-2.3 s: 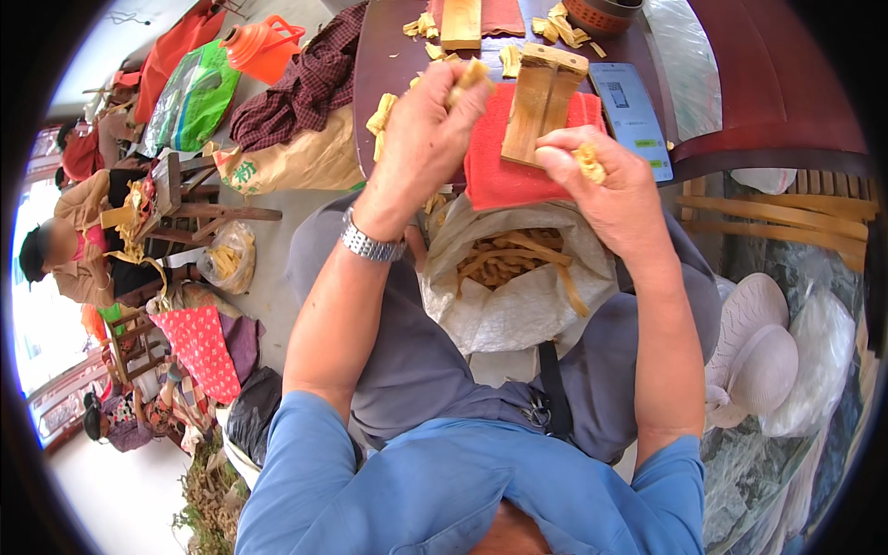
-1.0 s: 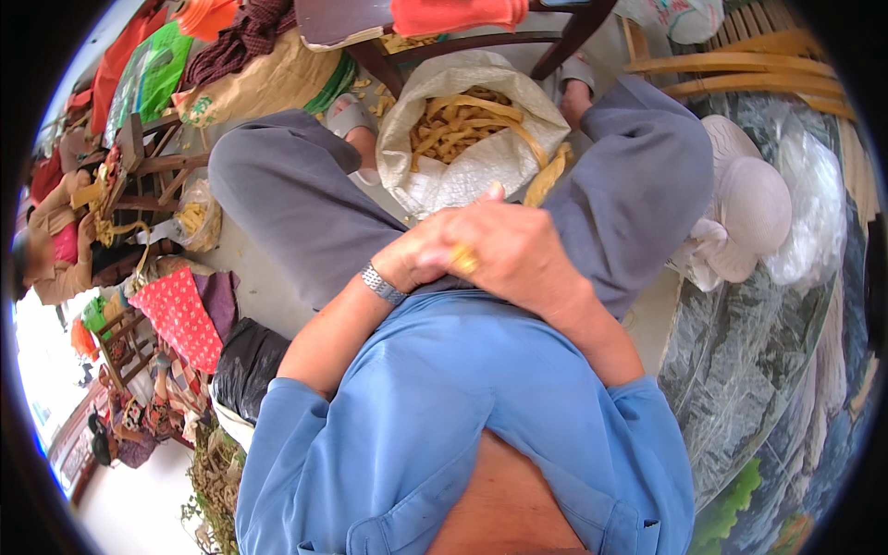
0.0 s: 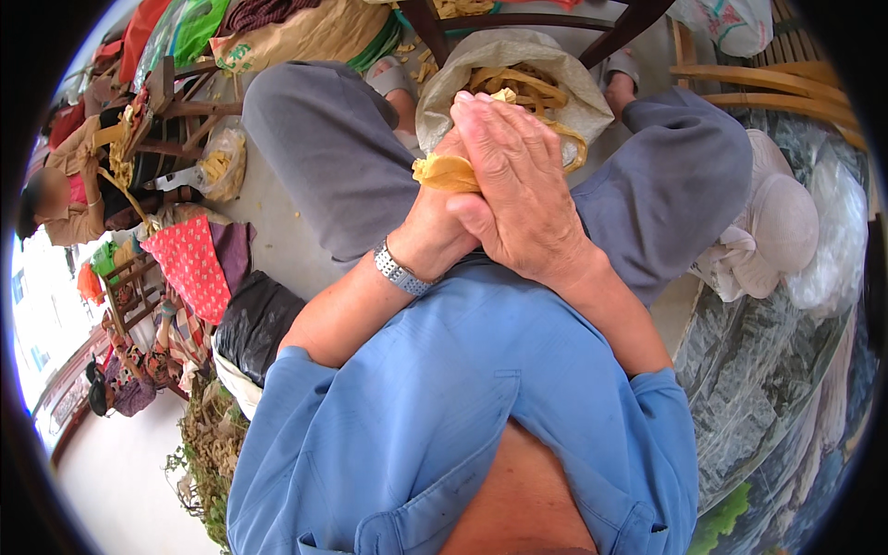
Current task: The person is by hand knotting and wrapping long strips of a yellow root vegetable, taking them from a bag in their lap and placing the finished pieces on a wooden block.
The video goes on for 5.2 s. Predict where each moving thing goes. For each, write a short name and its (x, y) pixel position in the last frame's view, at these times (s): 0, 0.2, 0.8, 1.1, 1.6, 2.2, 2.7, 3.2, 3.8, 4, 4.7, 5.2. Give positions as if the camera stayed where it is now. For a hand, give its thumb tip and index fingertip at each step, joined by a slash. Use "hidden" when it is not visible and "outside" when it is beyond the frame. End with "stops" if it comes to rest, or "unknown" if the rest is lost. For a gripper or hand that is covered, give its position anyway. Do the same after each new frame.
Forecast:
long yellow strip: (450, 172) (438, 176) (506, 127) (502, 157) (532, 155) (516, 152) (494, 147) (490, 174) (487, 182) (509, 137) (509, 168) (503, 176)
left hand: (486, 123)/(515, 109) (487, 143)/(509, 126) (493, 175)/(505, 167) (479, 154)/(491, 142) (487, 155)/(488, 163) (503, 164)/(508, 134) (500, 140)/(530, 161) (513, 134)/(543, 138) (500, 119)/(521, 109) (520, 149)/(538, 142) (486, 188)/(494, 186) (492, 170)/(505, 155)
right hand: (453, 190)/(460, 116) (450, 197)/(448, 143) (504, 147)/(513, 149) (519, 143)/(501, 166) (523, 165)/(511, 145) (528, 166)/(549, 162) (540, 113)/(522, 85) (533, 121)/(512, 92) (502, 209)/(481, 194) (492, 220)/(484, 199) (524, 160)/(521, 184) (515, 154)/(507, 190)

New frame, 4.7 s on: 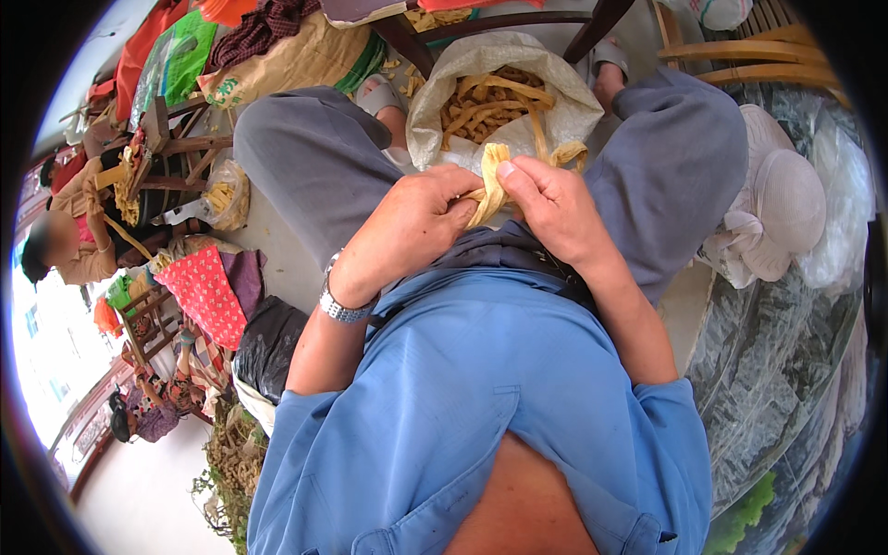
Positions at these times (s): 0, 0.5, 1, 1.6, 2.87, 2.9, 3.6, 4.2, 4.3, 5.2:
long yellow strip: (493, 180) (489, 188) (505, 171) (492, 164) (487, 179) (486, 185) (470, 176) (450, 179) (450, 176) (451, 188)
left hand: (471, 203)/(480, 200) (476, 183)/(488, 167) (494, 165)/(476, 155) (497, 175)/(489, 176) (441, 187)/(446, 173) (474, 201)/(472, 179) (458, 182)/(463, 182) (446, 179)/(470, 167) (439, 173)/(472, 173) (421, 166)/(463, 174)
right hand: (506, 170)/(508, 194) (499, 165)/(496, 201) (524, 159)/(513, 174) (509, 157)/(498, 172) (512, 178)/(501, 191) (506, 181)/(496, 192) (477, 181)/(482, 192) (472, 206)/(477, 212) (467, 207)/(471, 212) (467, 213)/(480, 214)

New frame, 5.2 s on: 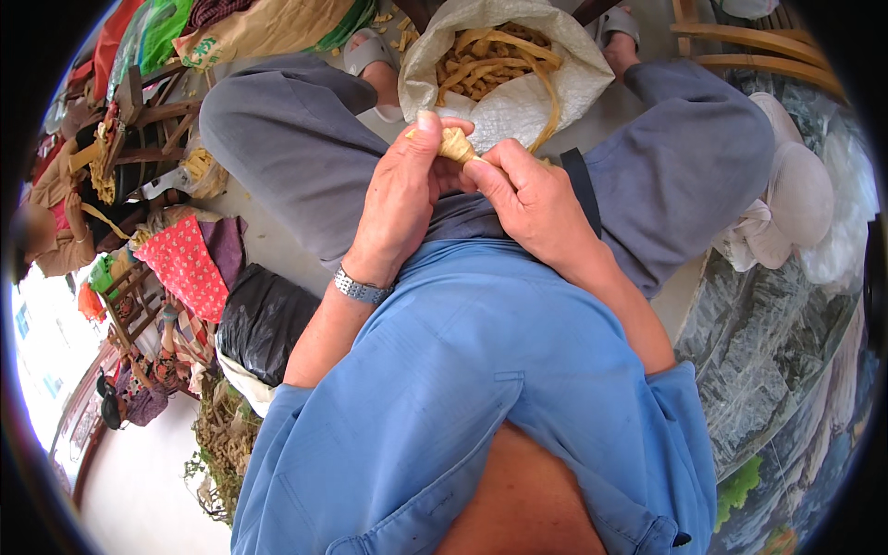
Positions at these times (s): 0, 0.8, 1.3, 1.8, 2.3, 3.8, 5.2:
long yellow strip: (455, 144) (431, 157) (437, 113) (468, 37) outside (494, 93) (496, 165)
left hand: (423, 117)/(468, 129) (391, 104)/(415, 128) (462, 112)/(459, 129) (450, 30)/(457, 20) outside (480, 102)/(523, 106) (454, 160)/(479, 142)
right hand: (473, 173)/(487, 174) (451, 212)/(479, 211) (464, 165)/(491, 173) (514, 63)/(512, 32) outside (468, 195)/(445, 156) (503, 137)/(496, 176)

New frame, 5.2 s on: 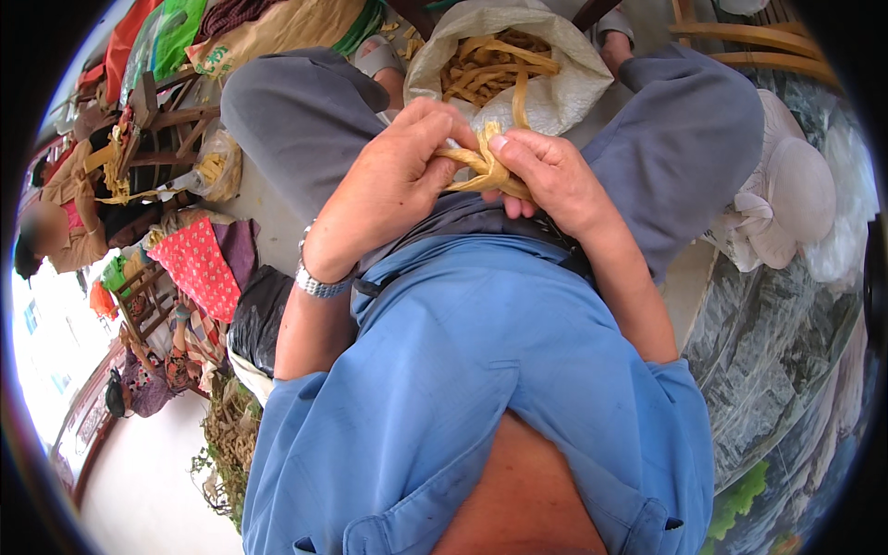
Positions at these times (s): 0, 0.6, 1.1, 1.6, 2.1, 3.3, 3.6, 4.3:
long yellow strip: (488, 166) (493, 129) (493, 143) (478, 139) (487, 118) (478, 178) (570, 158) (474, 253)
left hand: (448, 163)/(471, 145) (461, 129)/(475, 102) (470, 128)/(479, 102) (456, 125)/(450, 119) (477, 136)/(482, 124) (460, 196)/(494, 131) (484, 200)/(479, 181) (428, 259)/(415, 252)
right hand: (494, 140)/(489, 177) (489, 137)/(491, 136) (509, 109)/(477, 149) (479, 146)/(481, 142) (495, 125)/(483, 123) (494, 176)/(519, 174) (482, 192)/(499, 186) (500, 276)/(536, 265)

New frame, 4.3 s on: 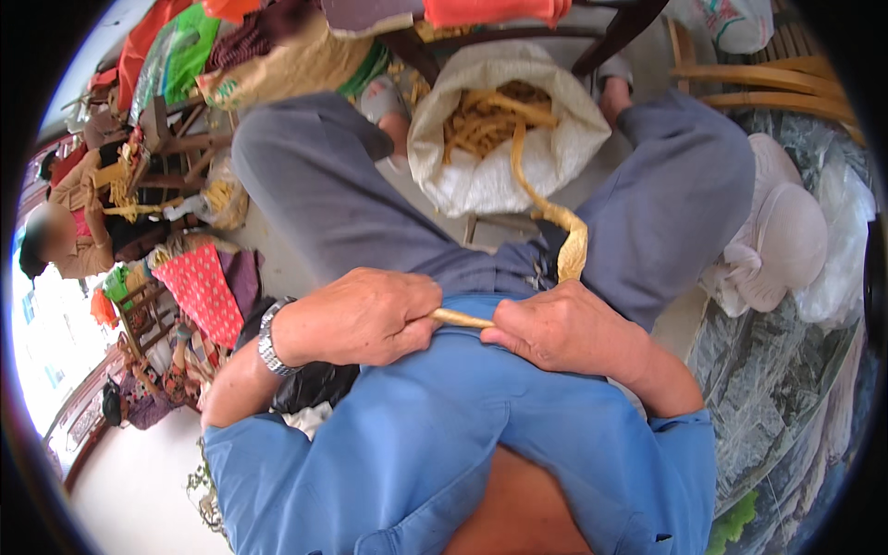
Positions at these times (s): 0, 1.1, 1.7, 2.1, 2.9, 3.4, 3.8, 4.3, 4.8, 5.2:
long yellow strip: (469, 321) outside (533, 227) (473, 189) (438, 196) (452, 253) (499, 230) (494, 219) stops
left hand: (427, 326)/(415, 317) outside (492, 201)/(517, 243) (487, 196)/(502, 206) (444, 173)/(467, 159) (499, 259)/(511, 239) (469, 231)/(490, 196) (472, 227)/(484, 210) (474, 205)/(473, 196) (477, 209)/(481, 199)
right hand: (491, 342)/(525, 332) (526, 5)/outside (469, 300)/(446, 285) (459, 294)/(441, 278) (460, 281)/(441, 267) (455, 272)/(454, 248) (512, 196)/(499, 225) (477, 229)/(496, 219) (505, 200)/(497, 226) (497, 201)/(485, 214)

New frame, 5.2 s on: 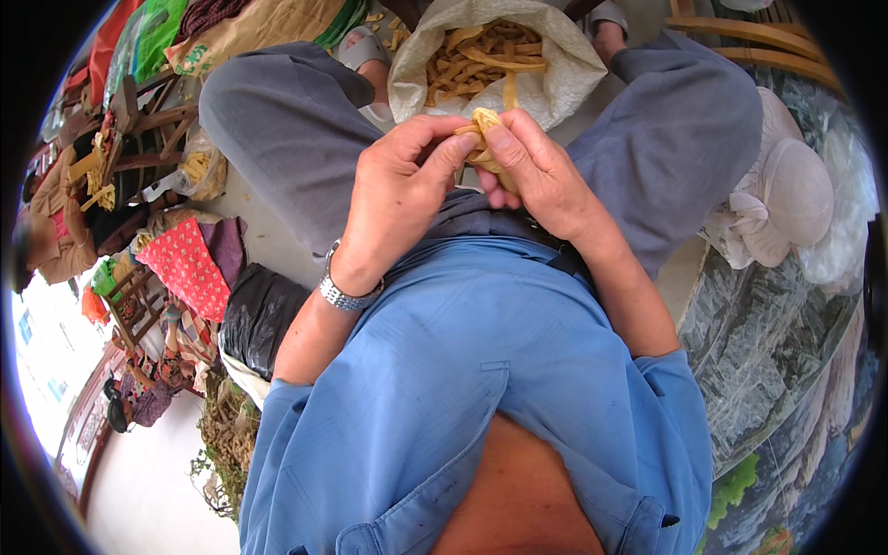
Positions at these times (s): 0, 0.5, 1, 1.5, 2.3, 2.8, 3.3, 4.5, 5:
long yellow strip: (484, 143) (472, 148) (458, 148) (469, 159) (483, 165) (459, 171) (468, 197) (449, 210) (451, 204)
left hand: (469, 137)/(472, 129) (413, 124)/(430, 122) (503, 170)/(492, 147) (475, 151)/(473, 152) (449, 118)/(504, 156) (448, 175)/(465, 155) (484, 212)/(477, 208) (413, 185)/(427, 186) (418, 200)/(435, 159)
right hand: (491, 127)/(477, 145) (495, 171)/(494, 175) (487, 163)/(479, 145) (494, 187)/(505, 193) (500, 180)/(494, 191) (461, 187)/(476, 186) (477, 224)/(497, 216) (471, 245)/(499, 236) (466, 233)/(498, 229)

